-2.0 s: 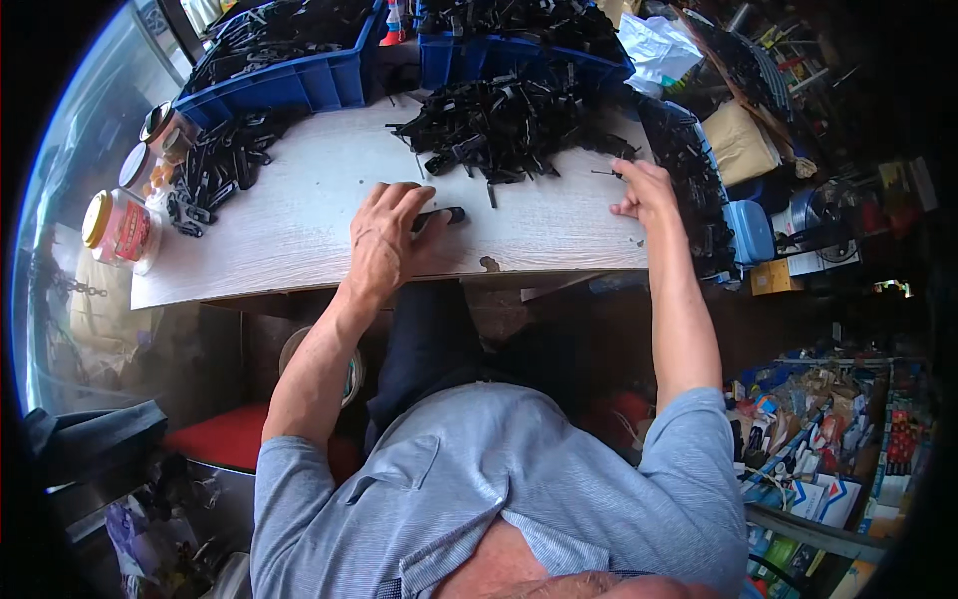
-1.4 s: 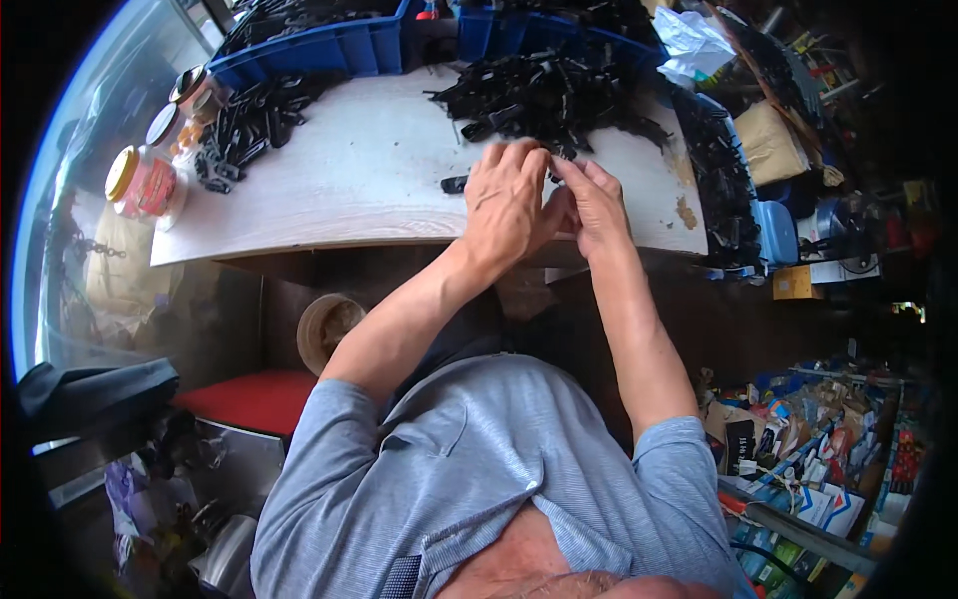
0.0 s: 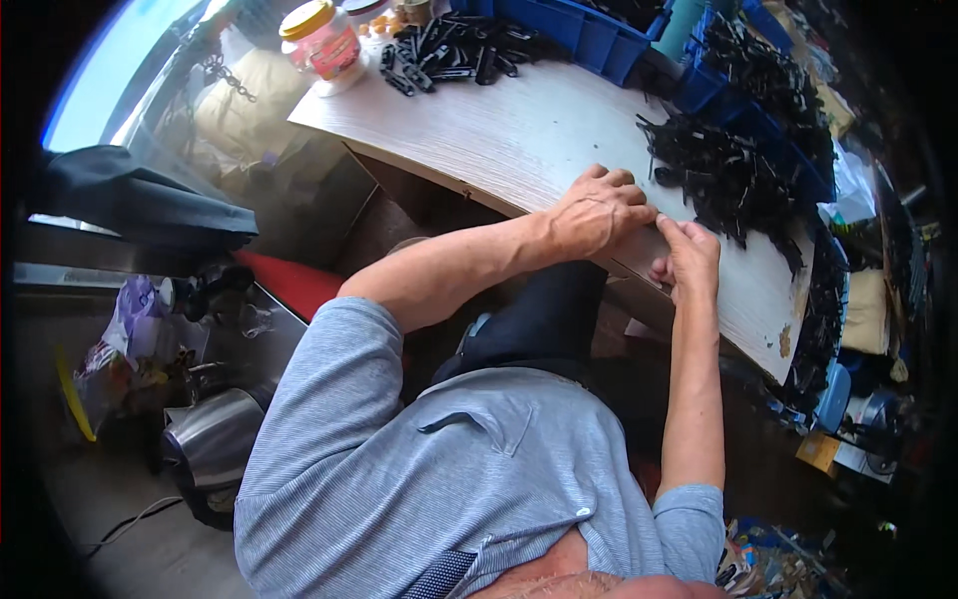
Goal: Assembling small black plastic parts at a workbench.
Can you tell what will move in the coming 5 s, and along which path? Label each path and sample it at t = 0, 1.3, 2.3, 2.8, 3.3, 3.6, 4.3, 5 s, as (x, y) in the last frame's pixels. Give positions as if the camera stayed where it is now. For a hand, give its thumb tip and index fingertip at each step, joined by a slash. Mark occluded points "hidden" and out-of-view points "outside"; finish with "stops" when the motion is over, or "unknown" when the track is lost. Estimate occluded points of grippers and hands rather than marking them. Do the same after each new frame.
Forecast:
black oblong plastic housing: hidden (519, 127) (641, 196) (676, 202) (653, 204) (653, 204) (656, 204) (673, 219)
black plastic lever with metal pin: hidden hidden hidden (805, 260) (780, 253) (742, 235) hidden hidden
left hand: (630, 230)/(649, 212) (508, 130)/(500, 125) (630, 193)/(625, 182) (664, 205)/(662, 192) (724, 246)/(726, 227) (735, 250)/(736, 225) (645, 205)/(653, 196) (656, 221)/(672, 208)
right hand: (661, 212)/(660, 230) (661, 234)/(667, 224) (816, 264)/(815, 271) (800, 269)/(797, 277) (779, 278)/(774, 286) (734, 258)/(725, 264) (661, 197)/(660, 213) (682, 209)/(672, 220)

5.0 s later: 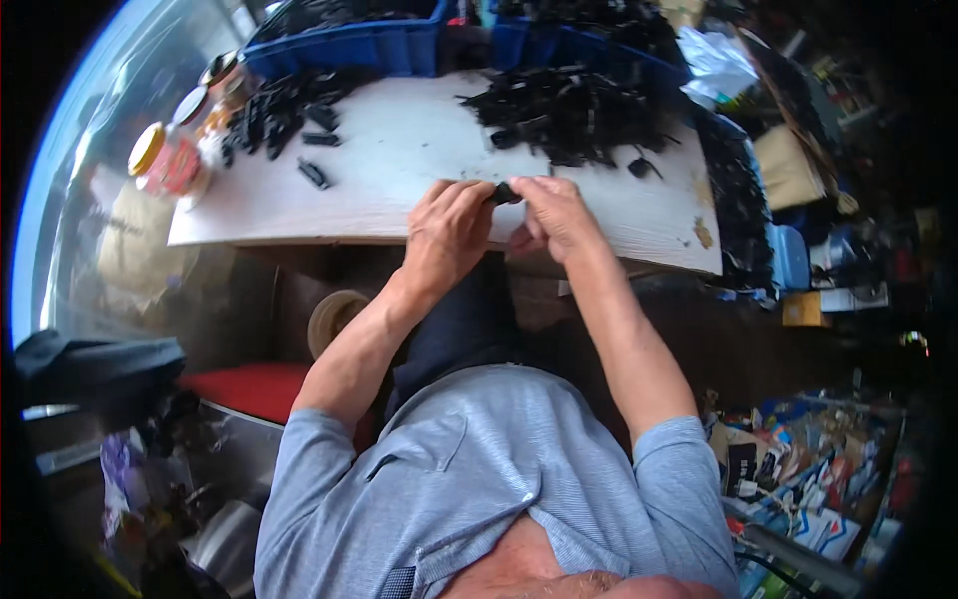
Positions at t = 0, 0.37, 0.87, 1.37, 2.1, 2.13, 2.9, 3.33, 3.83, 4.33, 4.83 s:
black oblong plastic housing: (314, 174) (310, 168) (317, 163) (357, 167) (479, 204) (490, 201) (505, 201) (515, 201) (510, 201) (507, 203) hidden
black plastic lever with metal pin: (641, 168) (641, 168) (645, 160) (641, 164) (645, 152) (647, 152) (641, 170) (522, 173) hidden hidden hidden
left hand: (485, 205)/(492, 185) (324, 165)/(318, 157) (326, 158)/(323, 140) (348, 173)/(342, 165) (468, 198)/(461, 197) (475, 198)/(468, 195) (545, 187)/(559, 158) (503, 193)/(515, 168) (487, 211)/(494, 201) (481, 217)/(489, 192) (325, 160)/(331, 132)
right hand: (512, 178)/(510, 192) (722, 143)/(712, 157) (634, 158)/(645, 172) (627, 166)/(639, 176) (627, 153)/(641, 165) (628, 152)/(642, 165) (651, 162)/(648, 202) (542, 165)/(534, 195) (510, 186)/(515, 200) (514, 185)/(514, 203) (728, 164)/(714, 173)

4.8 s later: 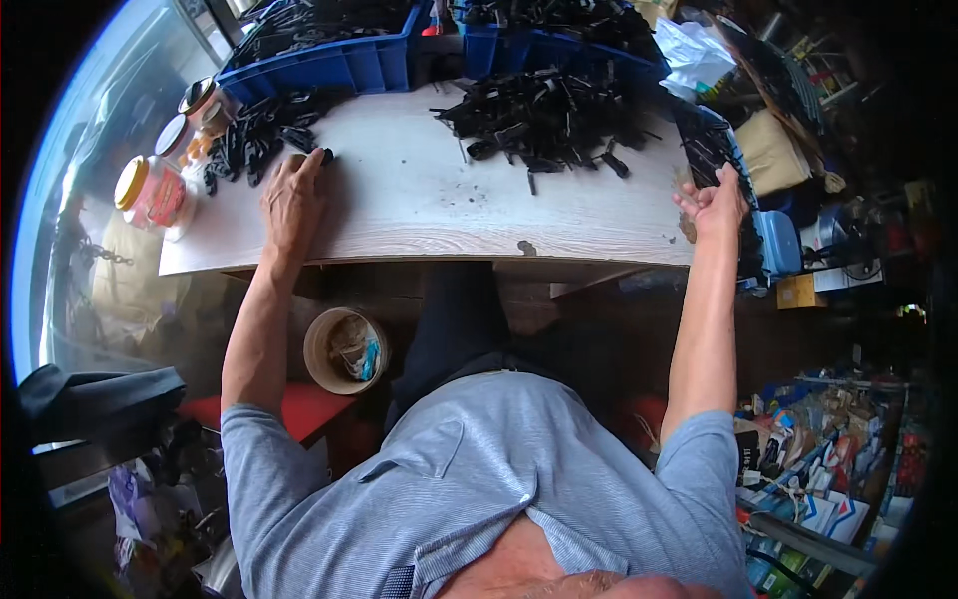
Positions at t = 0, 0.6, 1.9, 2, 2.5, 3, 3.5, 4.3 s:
black oblong plastic housing: (323, 156) (370, 175) (465, 200) (467, 201) (484, 206) hidden hidden hidden
left hand: (310, 179)/(315, 150) (352, 193)/(352, 178) (438, 216)/(446, 198) (436, 220)/(445, 199) (288, 161)/(268, 155) (277, 145)/(274, 144) (468, 190)/(473, 178) (468, 195)/(476, 178)
right hand: (714, 160)/(700, 170) (616, 173)/(631, 169) (454, 186)/(464, 204) (458, 188)/(467, 205) (487, 197)/(495, 213) (727, 168)/(721, 176) (639, 134)/(649, 142) (626, 131)/(641, 133)

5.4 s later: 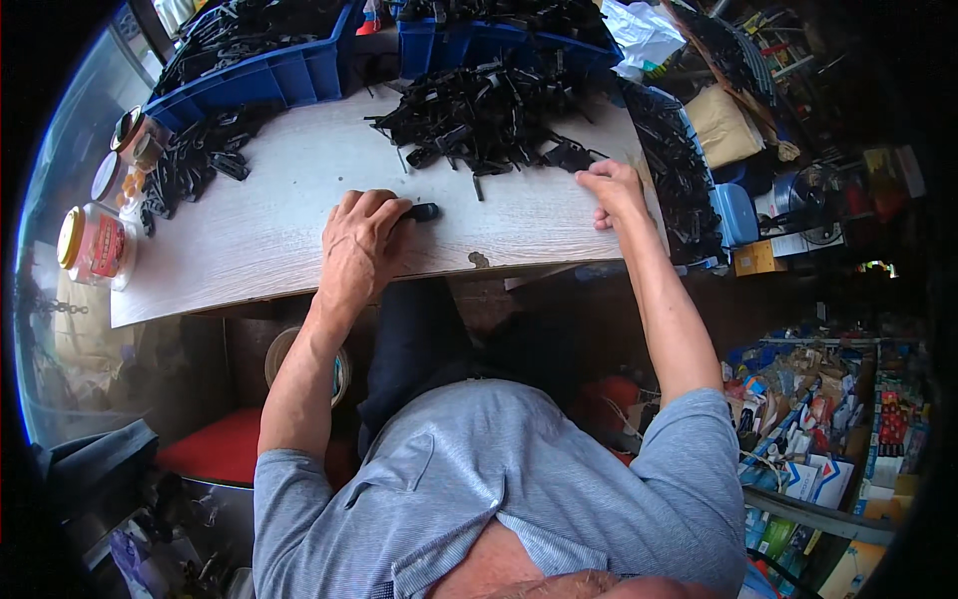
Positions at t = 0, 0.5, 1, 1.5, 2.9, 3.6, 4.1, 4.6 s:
black oblong plastic housing: (421, 213) (418, 212) (417, 214) (408, 219) hidden hidden (406, 233) hidden
black plastic lever with metal pin: (570, 157) (561, 154) (571, 165) (563, 159) (402, 219) hidden hidden hidden
left hand: (403, 223)/(406, 203) (401, 224)/(403, 203) (400, 225)/(401, 205) (392, 220)/(388, 197) (390, 232)/(396, 216) (381, 267)/(386, 239) (306, 211)/(290, 188) (244, 190)/(230, 194)
right hand: (575, 174)/(588, 172) (569, 150)/(581, 150) (567, 155)/(571, 156) (564, 164)/(562, 168) (408, 214)/(403, 221) (394, 230)/(403, 240) (428, 221)/(438, 229) (693, 146)/(686, 157)

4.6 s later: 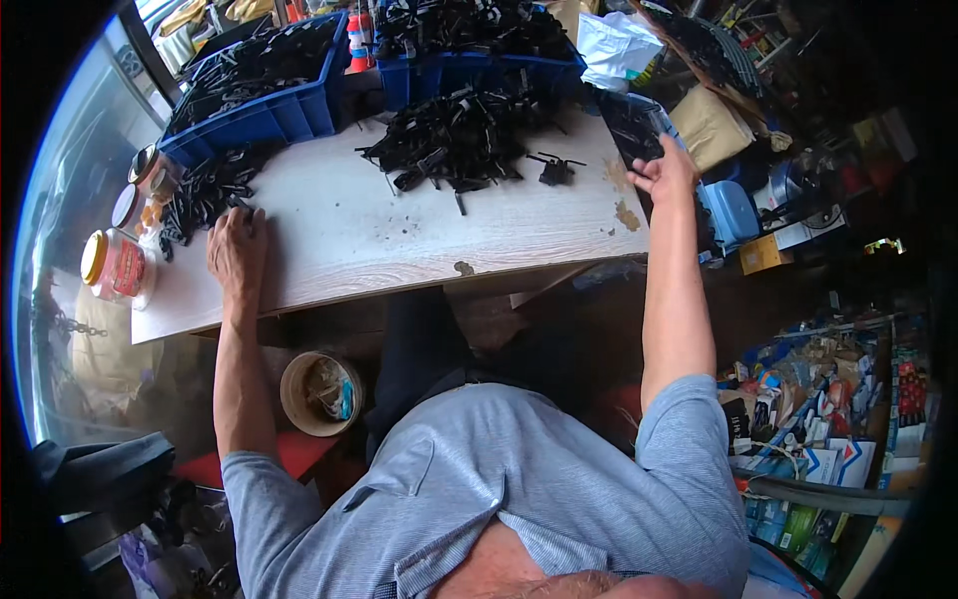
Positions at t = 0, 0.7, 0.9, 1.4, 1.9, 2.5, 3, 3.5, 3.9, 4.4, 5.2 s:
black oblong plastic housing: hidden (308, 209) (312, 211) (319, 217) (304, 222) (308, 225) (339, 231) (374, 237) (369, 243) (366, 252) (362, 269)
black plastic lever with metal pin: (555, 172) (554, 159) (549, 160) (559, 158) (562, 148) (587, 149) (464, 207) (375, 225) hidden hidden hidden
left hand: (257, 213)/(245, 216) (284, 218)/(285, 190) (291, 222)/(302, 193) (308, 233)/(316, 208) (301, 223)/(295, 213) (295, 241)/(293, 234) (378, 246)/(377, 220) (356, 241)/(359, 222) (354, 254)/(358, 233) (352, 278)/(356, 256) (156, 267)/(143, 259)
right hand: (655, 133)/(650, 145) (538, 174)/(557, 177) (543, 172)/(558, 175) (547, 161)/(560, 162) (540, 150)/(558, 158) (583, 154)/(574, 173) (470, 194)/(470, 227) (375, 213)/(383, 232) (369, 226)/(383, 240) (364, 241)/(381, 252) (376, 240)/(385, 257)

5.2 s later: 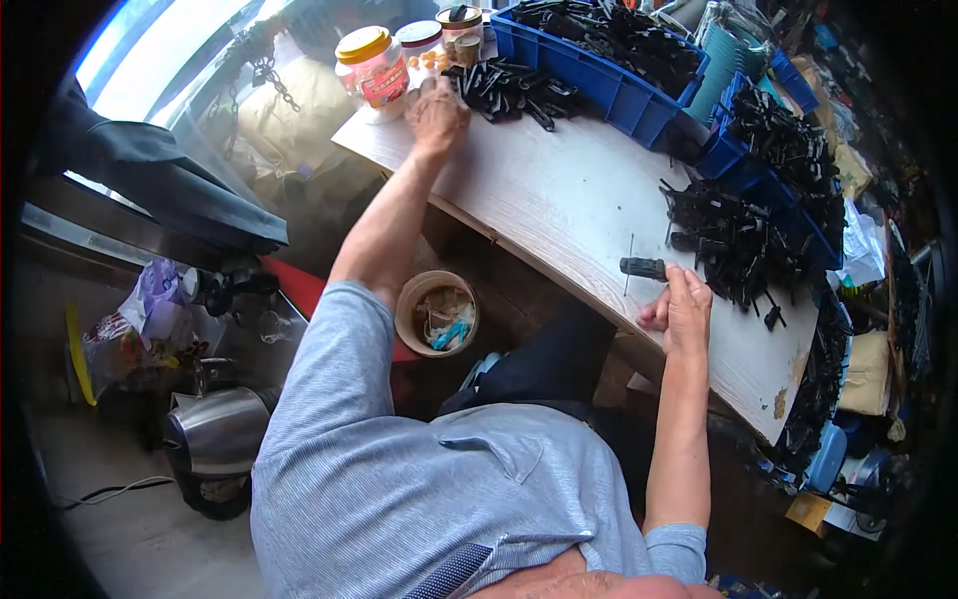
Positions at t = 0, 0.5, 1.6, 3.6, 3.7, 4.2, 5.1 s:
black oblong plastic housing: hidden (524, 156) (657, 243) (684, 281) (685, 279) hidden hidden
black oblong plastic housing: hidden (538, 167) (575, 187) (575, 187) (575, 187) (601, 200) (671, 270)
left hand: (456, 98)/(447, 82) (516, 176)/(525, 158) (636, 239)/(649, 233) (655, 298)/(679, 279) (662, 289)/(682, 266) (608, 208)/(608, 197) (672, 270)/(679, 258)
right hand: (672, 259)/(663, 276) (672, 254)/(666, 273) (850, 340)/(837, 343) (680, 284)/(683, 274) (682, 286)/(685, 278) (811, 325)/(806, 327) (767, 288)/(768, 289)

